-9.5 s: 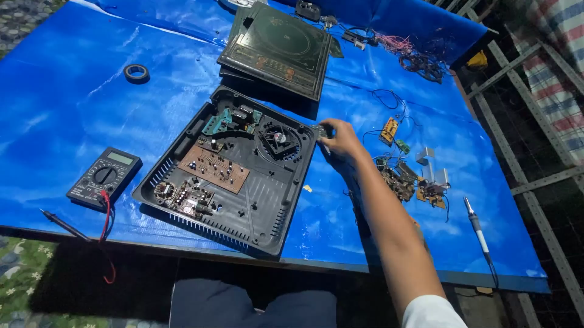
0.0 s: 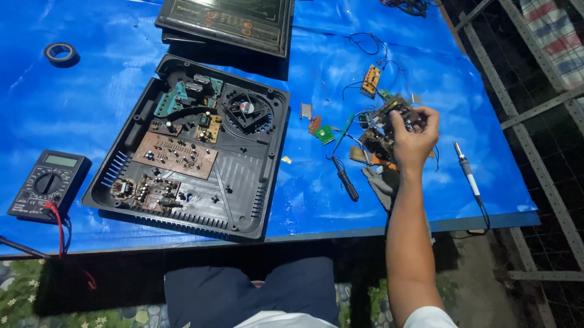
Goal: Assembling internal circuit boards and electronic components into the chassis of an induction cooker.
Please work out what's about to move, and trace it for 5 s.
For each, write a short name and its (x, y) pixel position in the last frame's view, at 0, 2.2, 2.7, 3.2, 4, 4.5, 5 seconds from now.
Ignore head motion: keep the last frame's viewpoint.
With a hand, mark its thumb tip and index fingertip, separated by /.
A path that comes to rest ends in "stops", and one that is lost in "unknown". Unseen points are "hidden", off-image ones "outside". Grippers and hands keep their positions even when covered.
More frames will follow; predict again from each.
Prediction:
long yellow circuit board: (371, 80) (362, 87) (362, 81) (369, 70) (264, 238) (166, 256) (152, 260)
blue circuit board: hidden hidden (366, 105) hidden hidden (252, 225) (238, 180)
square brown circuit board with heatsink: (400, 116) (321, 114) stops
right hand: (396, 112)/(414, 112) (358, 83)/(377, 82) (364, 75)/(373, 62) (378, 68)/(385, 63) (276, 233)/(275, 216) (272, 202)/(269, 192) (249, 190)/(242, 187)

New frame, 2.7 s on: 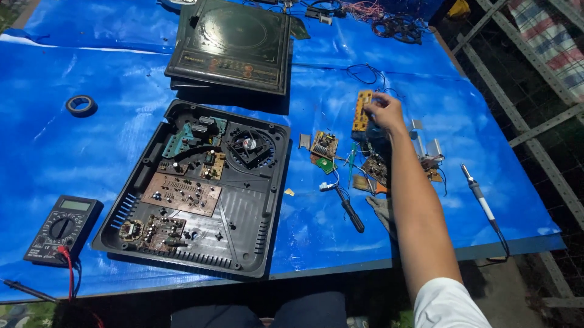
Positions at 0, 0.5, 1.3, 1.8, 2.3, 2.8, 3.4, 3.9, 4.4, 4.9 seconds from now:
long yellow circuit board: (362, 111) (366, 106) (264, 288) (166, 311) (153, 313) (153, 315) (152, 314) (150, 313) (153, 315) (191, 307)
blue circuit board: (369, 134) hidden hidden (254, 271) (240, 223) (253, 209) (245, 213) (246, 214) (243, 215) (237, 178)
right hand: (364, 106)/(372, 93) (375, 104)/(381, 99) (278, 281)/(277, 262) (274, 247)/(270, 236) (252, 232)/(244, 231) (263, 188)/(261, 182) (242, 213)/(249, 193) (244, 213)/(246, 186) (237, 230)/(239, 189) (236, 167)/(237, 154)

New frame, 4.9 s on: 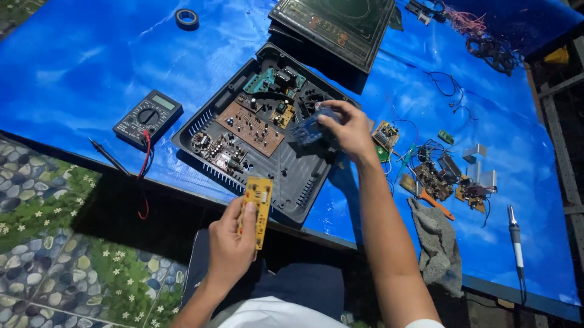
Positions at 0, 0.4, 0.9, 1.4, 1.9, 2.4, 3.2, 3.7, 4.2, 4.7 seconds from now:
long yellow circuit board: (256, 211) (253, 219) (248, 215) (245, 215) (247, 215) (246, 216) (244, 214) stops
blue circuit board: (313, 128) (289, 146) (288, 152) stops
left hand: (253, 210)/(259, 214) (249, 216)/(258, 216) (244, 213)/(251, 216) (241, 212)/(248, 217) (243, 213)/(250, 215) (242, 213)/(249, 215) (240, 212)/(247, 214) stops
right hand: (318, 117)/(321, 105) (290, 132)/(288, 118) (289, 140)/(290, 130) (288, 157)/(290, 128) (289, 160)/(293, 129) (289, 159)/(298, 130) (305, 145)/(299, 132) (303, 146)/(301, 137) (297, 154)/(299, 136) (294, 163)/(298, 137)

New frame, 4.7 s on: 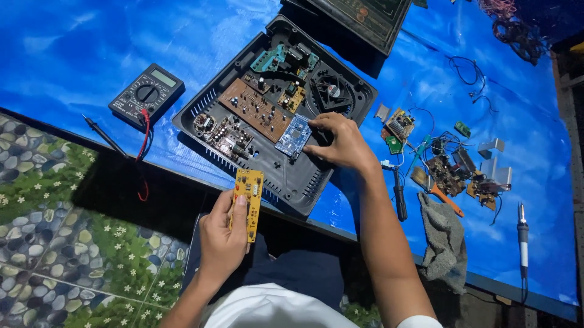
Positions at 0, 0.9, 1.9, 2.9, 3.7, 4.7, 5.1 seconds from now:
blue circuit board: (294, 136) (290, 136) (286, 141) (286, 141) (314, 159) (298, 178) (299, 180)
right hand: (303, 150)/(309, 122) (301, 143)/(302, 124) (277, 157)/(294, 108) (289, 148)/(301, 109) (323, 143)/(324, 131) (307, 169)/(308, 154) (302, 175)/(298, 147)

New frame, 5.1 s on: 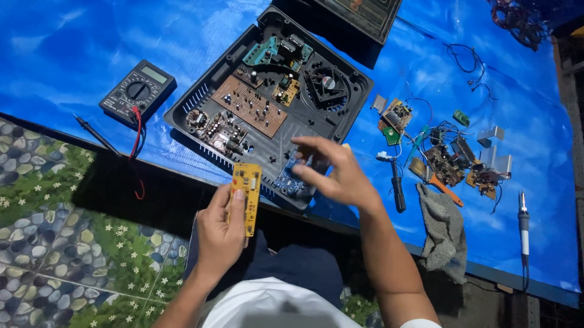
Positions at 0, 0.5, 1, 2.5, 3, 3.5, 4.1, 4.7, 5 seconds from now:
long yellow circuit board: (245, 199) (270, 196) (302, 121) (293, 124) (292, 129) (292, 128) (293, 124) stops
left hand: (240, 195)/(249, 200) (268, 193)/(275, 194) (234, 187)/(242, 182) (216, 183)/(227, 183) (215, 183)/(227, 183) (214, 184)/(226, 184) (214, 185)/(225, 185) (201, 175)/(201, 163) (190, 138)/(173, 118)
right hand: (295, 169)/(292, 141) (295, 164)/(284, 150) (325, 105)/(324, 100) (309, 114)/(307, 109) (288, 126)/(291, 111) (288, 126)/(292, 112) (298, 115)/(302, 104) (386, 136)/(389, 121) (426, 173)/(431, 164)

